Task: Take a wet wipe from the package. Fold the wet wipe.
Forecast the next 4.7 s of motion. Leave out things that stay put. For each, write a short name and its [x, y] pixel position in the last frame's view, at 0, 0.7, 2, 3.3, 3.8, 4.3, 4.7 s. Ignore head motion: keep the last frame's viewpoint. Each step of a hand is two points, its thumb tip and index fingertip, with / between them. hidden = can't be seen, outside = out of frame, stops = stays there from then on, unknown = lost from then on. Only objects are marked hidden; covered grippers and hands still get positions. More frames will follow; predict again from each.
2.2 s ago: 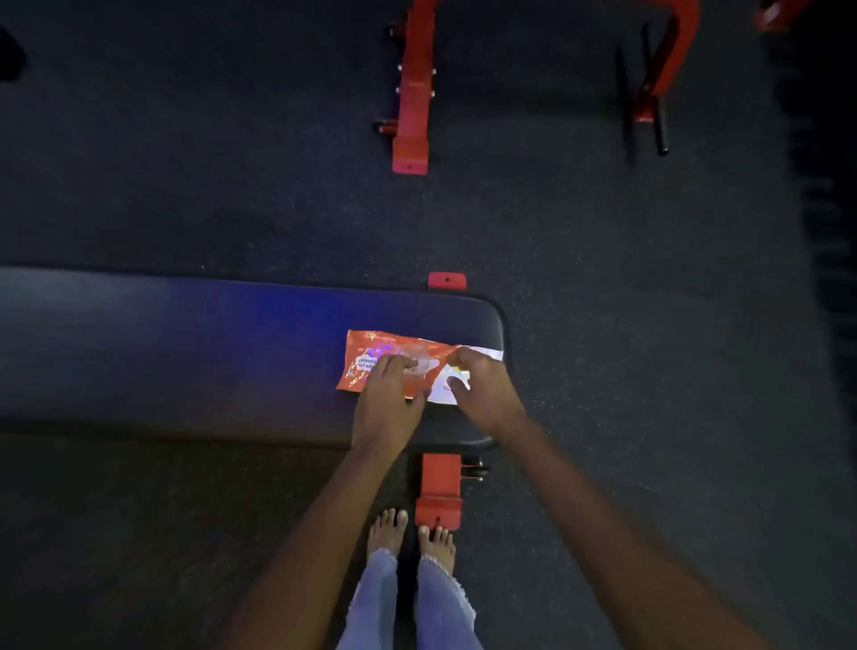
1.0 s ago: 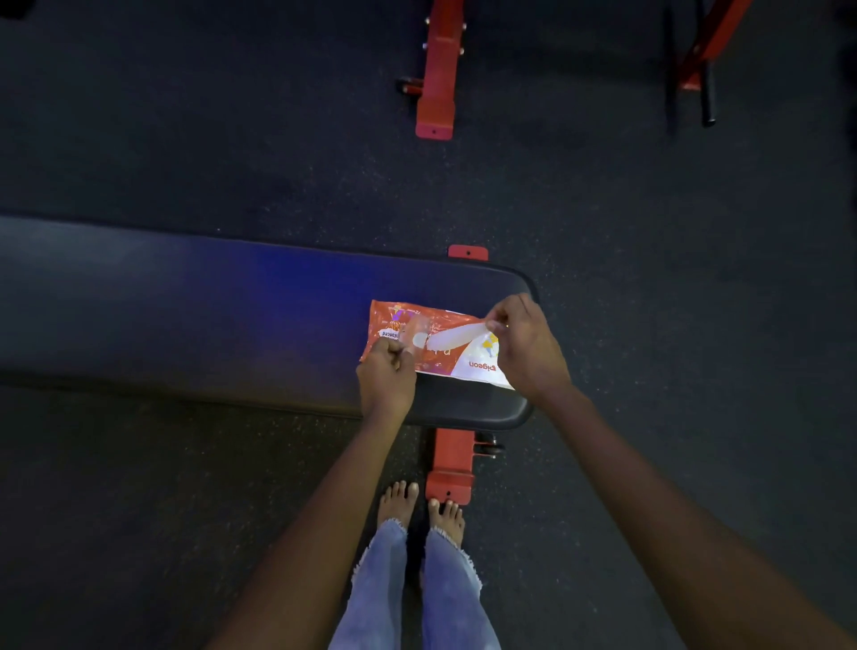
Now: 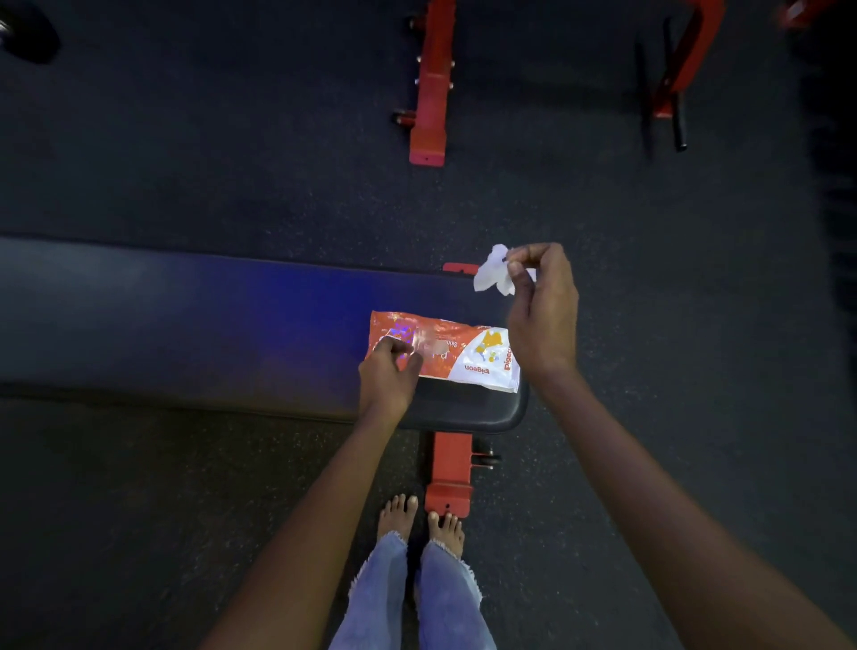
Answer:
white wet wipe: [494, 272] outside hidden outside outside outside outside
left hand: [416, 349]/[407, 347] [502, 38]/outside unknown
right hand: [522, 262]/[517, 261] outside unknown

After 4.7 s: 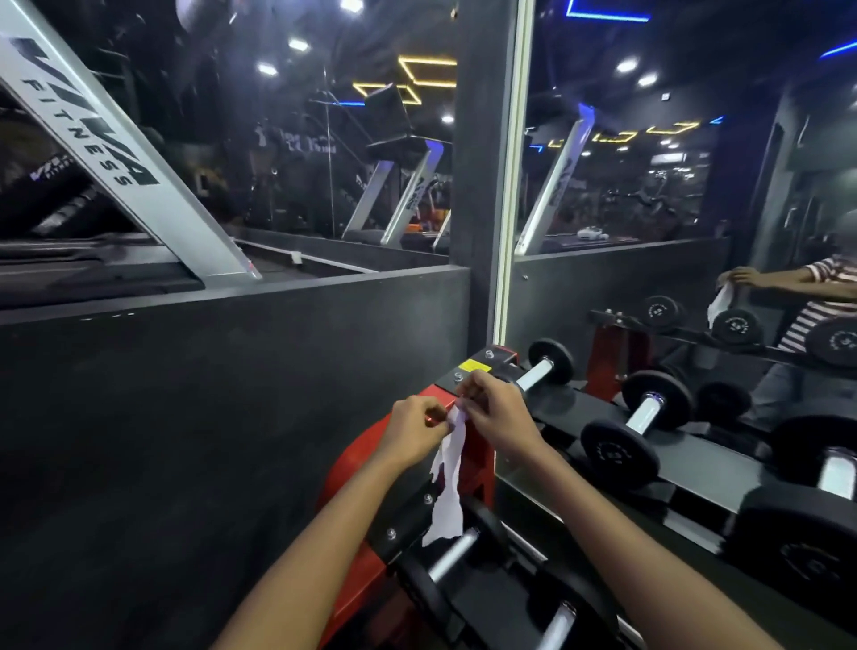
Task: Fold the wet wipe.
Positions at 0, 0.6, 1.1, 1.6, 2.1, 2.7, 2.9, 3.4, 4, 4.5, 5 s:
white wet wipe: [449, 476] [443, 422] [447, 438] [453, 435] [453, 429] [460, 418] [457, 417] [459, 425] stops
left hand: [447, 424]/[444, 427] [408, 381]/[410, 376] [417, 397]/[434, 394] [423, 408]/[428, 393] [424, 405]/[426, 397] [428, 387]/[427, 390] [423, 387]/[422, 387] [435, 425]/[437, 404] [433, 411]/[435, 414] [447, 413]/[453, 413] [460, 407]/[463, 422]
right hand: [461, 400]/[461, 397] [504, 383]/[478, 383] [468, 420]/[467, 381] [468, 416]/[463, 397] [468, 400]/[469, 394] [485, 383]/[486, 378] [486, 390]/[473, 389] [473, 423]/[467, 406] [468, 403]/[487, 408] [470, 408]/[480, 409] [470, 399]/[471, 396]

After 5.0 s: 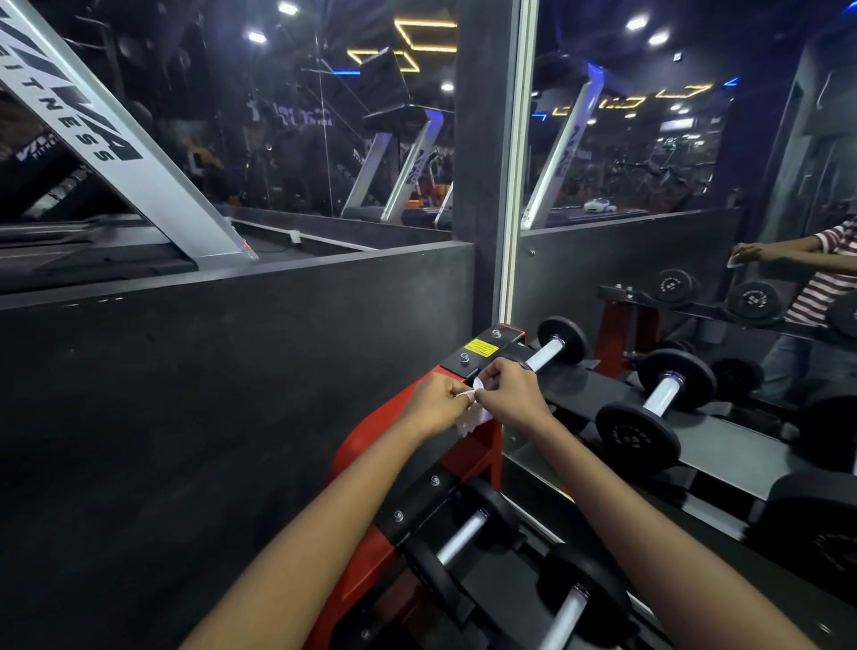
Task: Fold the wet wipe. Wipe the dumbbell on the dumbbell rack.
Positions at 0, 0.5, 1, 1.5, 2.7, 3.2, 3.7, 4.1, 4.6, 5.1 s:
white wet wipe: [473, 410] [464, 390] [453, 383] [425, 366] [524, 357] [534, 351] [533, 352] [527, 361] [527, 365] [527, 369]
left hand: [469, 393]/[473, 410] [459, 381]/[467, 377] [438, 390]/[440, 382] [415, 363]/[417, 359] [528, 364]/[505, 338] stops
right hand: [480, 385]/[481, 381] [467, 384]/[478, 371] [459, 380]/[465, 377] [428, 359]/[429, 363] [529, 359]/[525, 359] [540, 355]/[532, 353] [535, 357]/[528, 354] [526, 357]/[515, 360] [539, 346]/[533, 351] [527, 362]/[522, 365]

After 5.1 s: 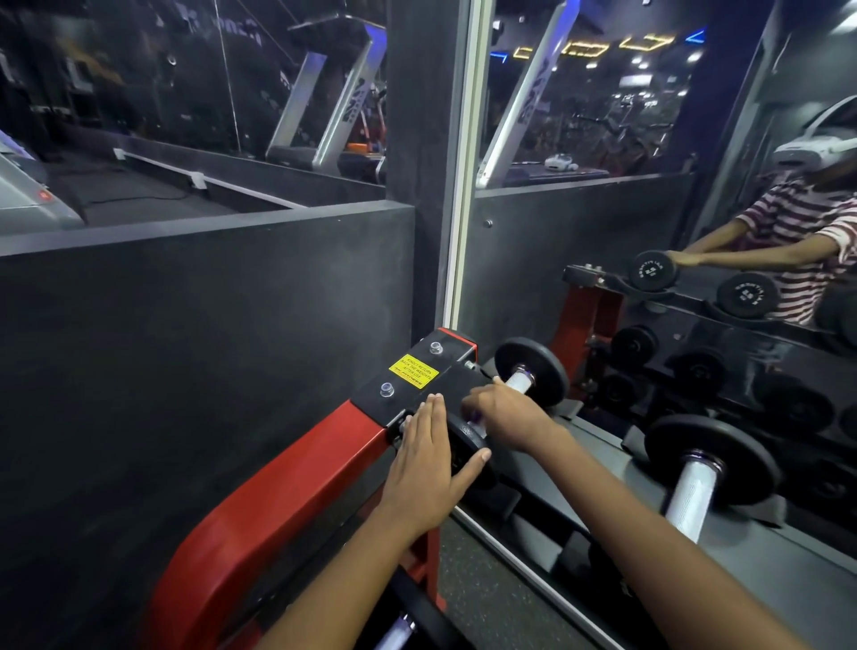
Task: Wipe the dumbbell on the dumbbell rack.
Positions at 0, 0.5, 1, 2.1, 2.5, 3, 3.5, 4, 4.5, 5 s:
white wet wipe: [478, 426] [485, 436] [525, 398] [506, 402] [490, 436] [492, 422] [490, 465] [597, 547] [795, 578] [703, 550]
left hand: [488, 453]/[438, 392] [491, 453]/[436, 392] [487, 452]/[437, 389] [486, 452]/[440, 390] [490, 449]/[439, 391] [479, 452]/[448, 397] [405, 498]/[399, 440] [457, 568]/[447, 484] outside/[672, 566] [742, 603]/[613, 507]
right hand: [478, 415]/[470, 418] [488, 434]/[486, 433] [535, 393]/[530, 391] [525, 393]/[498, 393] [496, 399]/[476, 420] [490, 427]/[499, 421] [494, 480]/[488, 471] [604, 560]/[597, 559] [812, 589]/[792, 585] [706, 560]/[670, 557]

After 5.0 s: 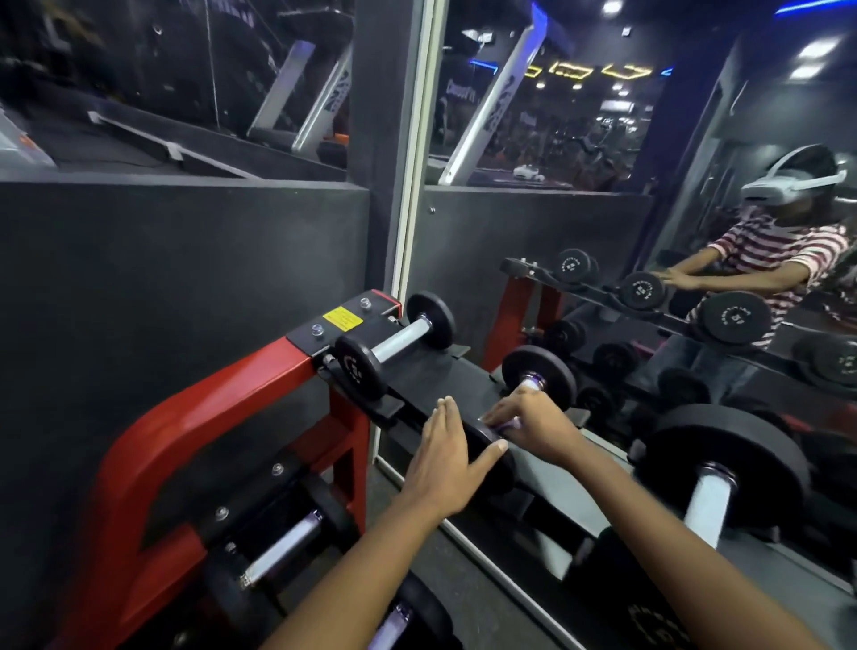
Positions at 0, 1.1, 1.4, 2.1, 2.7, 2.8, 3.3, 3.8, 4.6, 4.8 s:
white wet wipe: [506, 425] [496, 419] [495, 408] [497, 423] [514, 427] [530, 414] [517, 436] [538, 412] [503, 433] [516, 436]
right hand: [507, 432]/[485, 430] [492, 419]/[484, 430] [516, 395]/[486, 401] [511, 415]/[487, 420] [520, 428]/[521, 424] [532, 412]/[533, 409] [518, 435]/[521, 434] [541, 407]/[533, 403] [486, 412]/[484, 429] [505, 450]/[509, 442]

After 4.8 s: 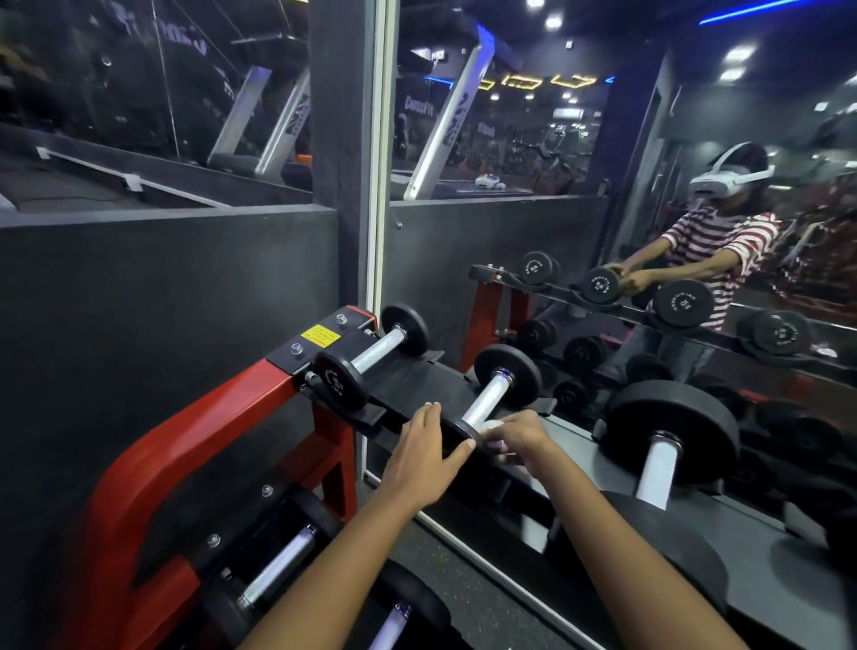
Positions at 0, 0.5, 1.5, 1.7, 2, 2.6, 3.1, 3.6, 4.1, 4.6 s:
white wet wipe: [490, 428] [531, 439] [775, 586] [809, 552] [757, 500] [660, 497] [663, 472] [651, 473] [641, 473] [666, 500]
left hand: [472, 437]/[435, 396] [483, 496]/[464, 441] [664, 636]/[611, 534] [734, 617]/[659, 520] [751, 571]/[659, 488] [741, 567]/[646, 474] [743, 573]/[645, 476] [749, 578]/[640, 476] stops
right hand: [482, 441]/[485, 433] [540, 452]/[532, 447] [798, 597]/[781, 589] [829, 561]/[806, 545] [764, 503]/[755, 505] [680, 498]/[650, 495] [671, 486]/[649, 480] [665, 503]/[644, 509] [651, 463]/[632, 466] [667, 510]/[642, 516]

